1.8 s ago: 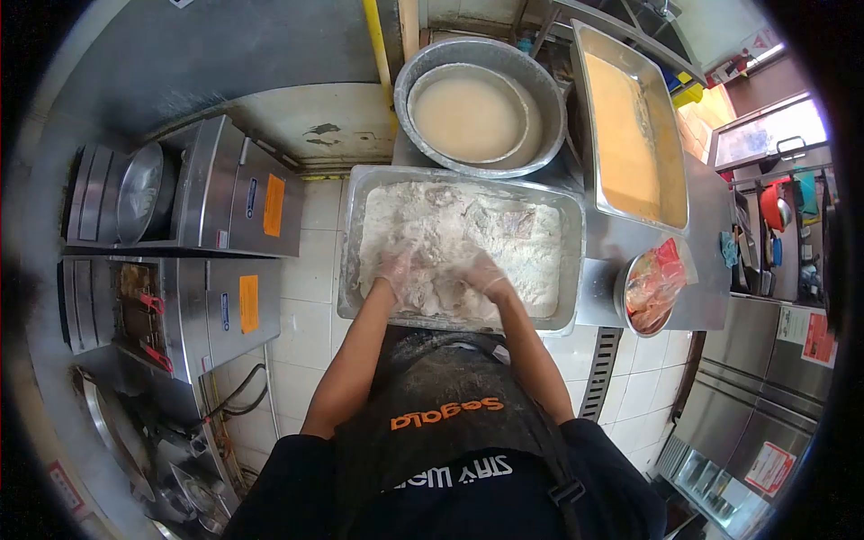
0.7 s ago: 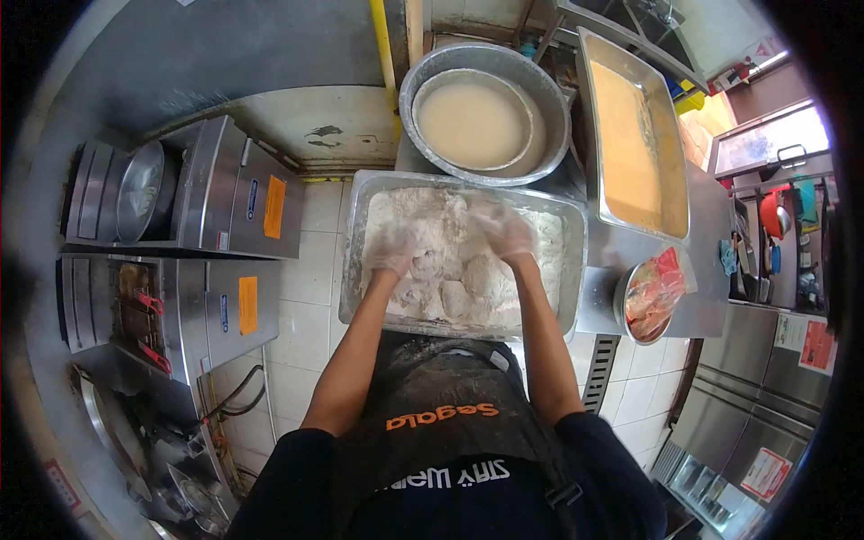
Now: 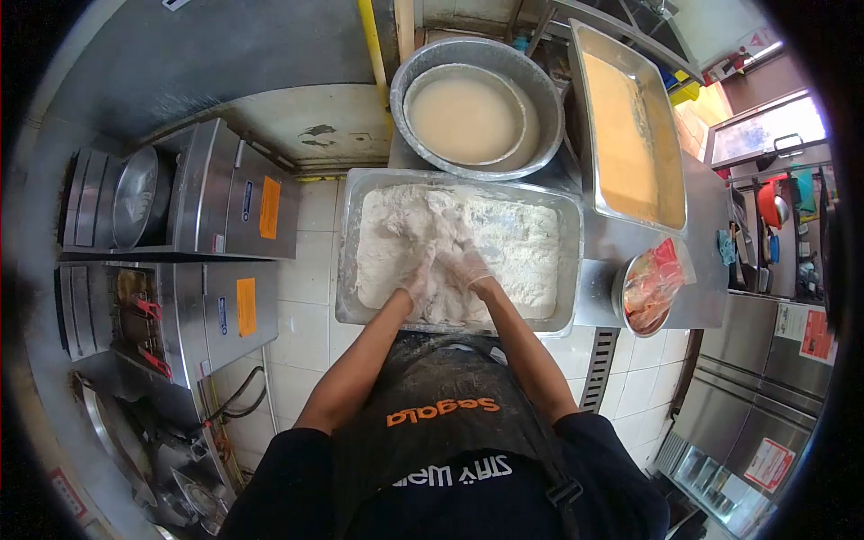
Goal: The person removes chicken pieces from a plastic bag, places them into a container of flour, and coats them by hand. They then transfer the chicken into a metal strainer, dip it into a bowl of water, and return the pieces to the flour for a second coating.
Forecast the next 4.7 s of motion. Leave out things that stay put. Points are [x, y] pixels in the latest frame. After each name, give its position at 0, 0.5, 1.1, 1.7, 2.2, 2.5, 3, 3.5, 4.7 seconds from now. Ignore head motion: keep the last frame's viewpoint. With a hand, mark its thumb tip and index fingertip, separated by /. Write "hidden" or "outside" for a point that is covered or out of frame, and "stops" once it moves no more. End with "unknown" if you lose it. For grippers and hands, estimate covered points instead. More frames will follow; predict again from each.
flour-coated chicken piece: hidden hidden hidden hidden [443, 206] [447, 210] [490, 240] [563, 227] [563, 227]
flour-coated chicken piece: hidden hidden hidden hidden [413, 268] [409, 268] [454, 221] [520, 217] [520, 217]
flour-coated chicken piece: hidden hidden hidden hidden hidden hidden hidden [485, 251] [559, 247]
flour-coated chicken piece: hidden hidden hidden hidden hidden hidden hidden [427, 252] [534, 254]
left hand: [439, 253]/[427, 247] [429, 279]/[417, 267] [414, 241]/[426, 242] [416, 219]/[426, 219] [413, 257]/[404, 237] [398, 255]/[395, 242] [464, 232]/[464, 211] [443, 263]/[427, 231] [418, 246]/[410, 227]
right hand: [441, 250]/[449, 229] [449, 281]/[483, 260] [456, 248]/[467, 226] [430, 214]/[453, 203] [428, 220]/[448, 196] [441, 205]/[450, 198] [481, 238]/[478, 225] [483, 258]/[479, 245] [475, 238]/[472, 224]

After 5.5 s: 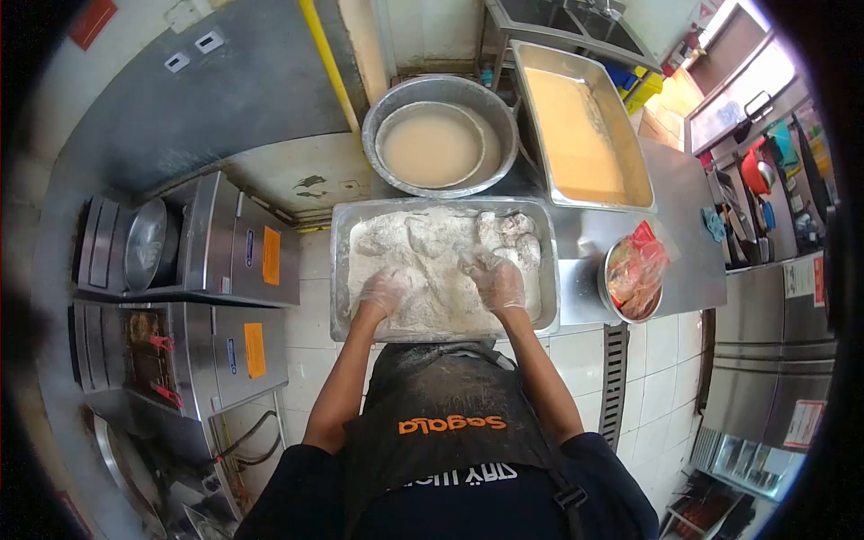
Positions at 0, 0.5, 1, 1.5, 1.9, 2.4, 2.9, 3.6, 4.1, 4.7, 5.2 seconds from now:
flour-coated chicken piece: [397, 279] [474, 248] [502, 253] hidden hidden hidden hidden hidden hidden hidden hidden
flour-coated chicken piece: hidden hidden hidden [446, 240] [522, 276] [523, 284] stops
flour-coated chicken piece: hidden hidden hidden hidden hidden [392, 298] [462, 269] [497, 281] stops
clear plastic glove: hidden hidden hidden hidden hidden hidden hidden hidden hidden [355, 293] [364, 309]
left hand: [410, 284]/[412, 277] [474, 256]/[477, 249] [383, 246]/[369, 225] [386, 260]/[376, 249] [445, 260]/[447, 246] [401, 300]/[398, 295] [471, 273]/[470, 260] [349, 263]/[390, 260] [313, 268]/[351, 256] [311, 265]/[348, 247] [324, 318]/[348, 305]
right hand: [470, 264]/[475, 259] [503, 253]/[506, 245] [447, 255]/[450, 240] [429, 241]/[436, 234] [503, 266]/[508, 249] [456, 273]/[461, 264] [481, 268]/[480, 259] [403, 245]/[405, 253] [377, 269]/[380, 277] [384, 263]/[381, 265] [376, 257]/[385, 262]

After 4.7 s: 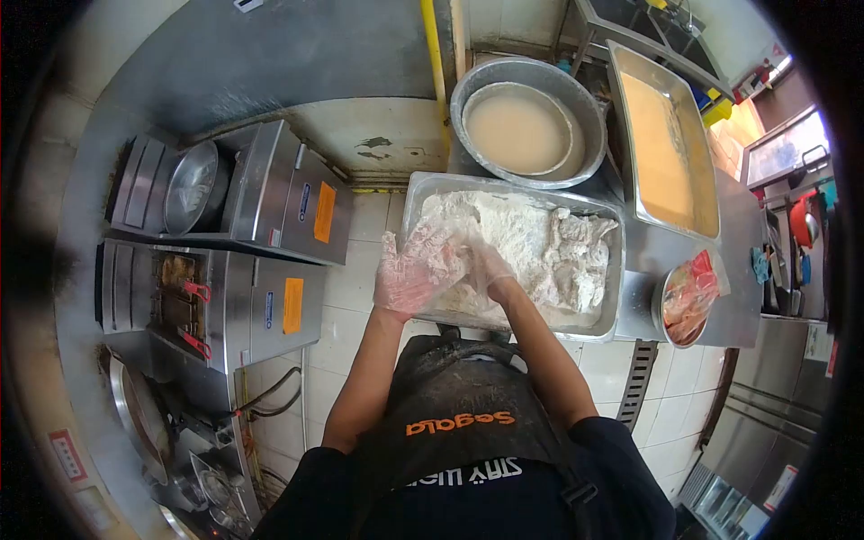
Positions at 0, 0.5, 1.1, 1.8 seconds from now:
clear plastic glove: [421, 267] [425, 284] [415, 287] [415, 287]
left hand: [390, 234]/[435, 222] [395, 292]/[422, 282] [493, 288]/[467, 277] [532, 282]/[541, 277]
right hand: [460, 243]/[454, 244] [453, 235]/[459, 241] [486, 234]/[500, 210] [533, 258]/[525, 245]

